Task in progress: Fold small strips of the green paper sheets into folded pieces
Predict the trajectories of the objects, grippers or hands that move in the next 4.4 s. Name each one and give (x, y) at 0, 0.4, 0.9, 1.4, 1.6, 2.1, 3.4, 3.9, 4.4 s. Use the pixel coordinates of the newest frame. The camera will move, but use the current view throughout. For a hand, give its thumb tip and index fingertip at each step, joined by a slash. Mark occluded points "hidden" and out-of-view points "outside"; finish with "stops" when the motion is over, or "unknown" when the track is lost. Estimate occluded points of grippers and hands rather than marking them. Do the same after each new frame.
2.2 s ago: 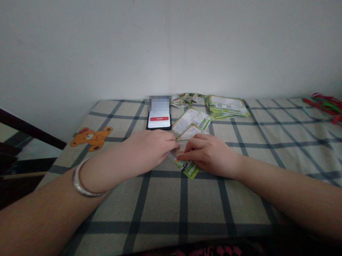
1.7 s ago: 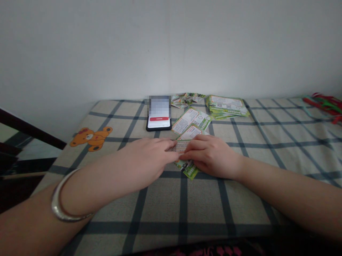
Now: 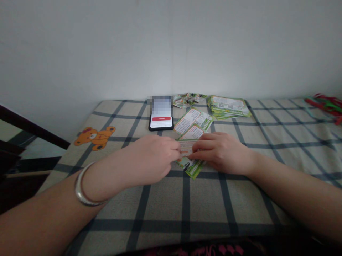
small printed paper strip: (186, 148) (189, 148) (190, 148) (191, 147) (191, 147) (192, 148) (193, 144) (192, 143) (193, 141)
left hand: (169, 161)/(176, 163) (170, 160)/(177, 163) (170, 160)/(179, 163) (168, 156)/(181, 161) (169, 155)/(181, 162) (180, 152)/(179, 157) (184, 149)/(186, 138) (186, 154)/(189, 140) (184, 154)/(189, 144)
right hand: (200, 158)/(190, 159) (204, 158)/(196, 160) (211, 156)/(201, 160) (216, 154)/(207, 160) (216, 152)/(207, 160) (212, 141)/(203, 142) (203, 145)/(200, 139) (208, 141)/(205, 144) (208, 147)/(199, 147)

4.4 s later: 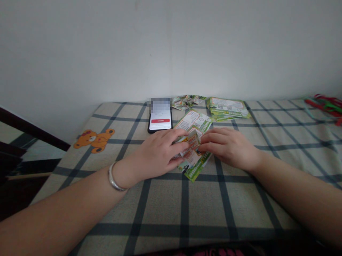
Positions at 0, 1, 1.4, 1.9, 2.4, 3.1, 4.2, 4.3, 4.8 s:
left hand: (181, 156)/(187, 146) (182, 155)/(187, 146) (183, 155)/(187, 150) (183, 156)/(186, 152) (187, 159)/(186, 160) (184, 160)/(188, 160) (186, 157)/(189, 157) (187, 158)/(190, 158) (186, 164)/(194, 159)
right hand: (206, 150)/(196, 150) (202, 168)/(193, 166) (202, 158)/(196, 162) (198, 151)/(197, 154) (198, 151)/(201, 153) (199, 145)/(202, 148) (196, 144)/(197, 147) stops

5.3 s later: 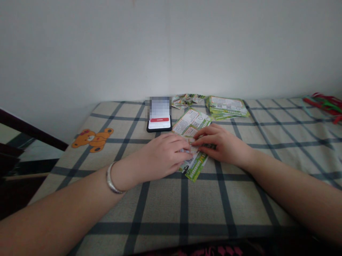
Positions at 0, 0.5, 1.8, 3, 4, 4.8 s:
left hand: (185, 161)/(193, 157) (186, 163)/(192, 157) (189, 164)/(188, 161) (190, 169)/(191, 163) (187, 166)/(190, 163) (187, 165)/(193, 160)
right hand: (199, 149)/(192, 147) (200, 148)/(195, 148) (204, 159)/(195, 157) (212, 149)/(204, 149) (215, 145)/(209, 146) (205, 159)/(202, 157)

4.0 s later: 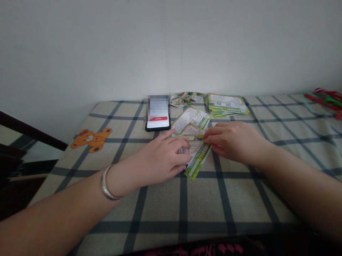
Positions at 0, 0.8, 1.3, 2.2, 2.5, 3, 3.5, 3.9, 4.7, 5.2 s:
small printed paper strip: (193, 144) (192, 145) (194, 145) (194, 142) (191, 143) (190, 144) (188, 144) (187, 140) stops
left hand: (184, 165)/(188, 162) (184, 164)/(190, 159) (184, 164)/(190, 159) (182, 163)/(188, 161) (181, 160)/(186, 161) (183, 161)/(186, 160) (186, 156)/(182, 155) (180, 148)/(176, 150) (180, 148)/(182, 148) (173, 146)/(178, 150)
right hand: (213, 143)/(207, 144) (203, 158)/(199, 156) (212, 146)/(208, 148) (207, 139)/(209, 138) (203, 143)/(193, 140) (202, 147)/(197, 146) (197, 150)/(194, 149) (197, 147)/(198, 144) (196, 150)/(193, 145) (203, 142)/(199, 141)

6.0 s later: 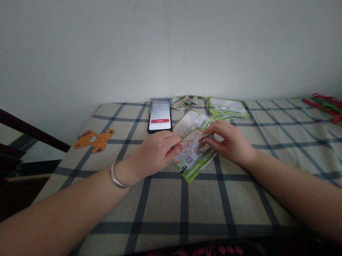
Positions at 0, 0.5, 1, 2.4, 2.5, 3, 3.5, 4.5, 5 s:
left hand: (184, 146)/(179, 150) (177, 141)/(179, 136) (176, 143)/(184, 137) (182, 159)/(189, 153) (183, 158)/(189, 152) (183, 159)/(191, 153) (183, 159)/(190, 158) (184, 158)/(190, 158) (184, 161)/(194, 159)
right hand: (204, 140)/(204, 138) (201, 139)/(199, 132) (199, 140)/(198, 135) (209, 154)/(199, 147) (209, 151)/(199, 147) (206, 152)/(198, 150) (203, 148)/(199, 149) (195, 144)/(197, 147) (196, 144)/(199, 146)

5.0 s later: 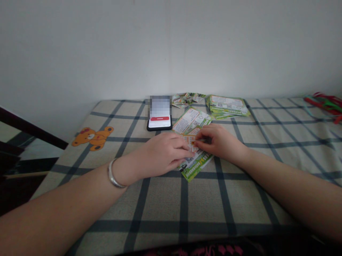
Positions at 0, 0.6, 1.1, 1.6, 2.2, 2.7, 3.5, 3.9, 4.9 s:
right hand: (197, 142)/(199, 144) (197, 146)/(196, 145) (199, 149)/(195, 147) (199, 149)/(194, 147) (202, 152)/(195, 153) (202, 156)/(199, 156) (205, 151)/(200, 149) (210, 147)/(208, 149) (205, 156)/(199, 155)

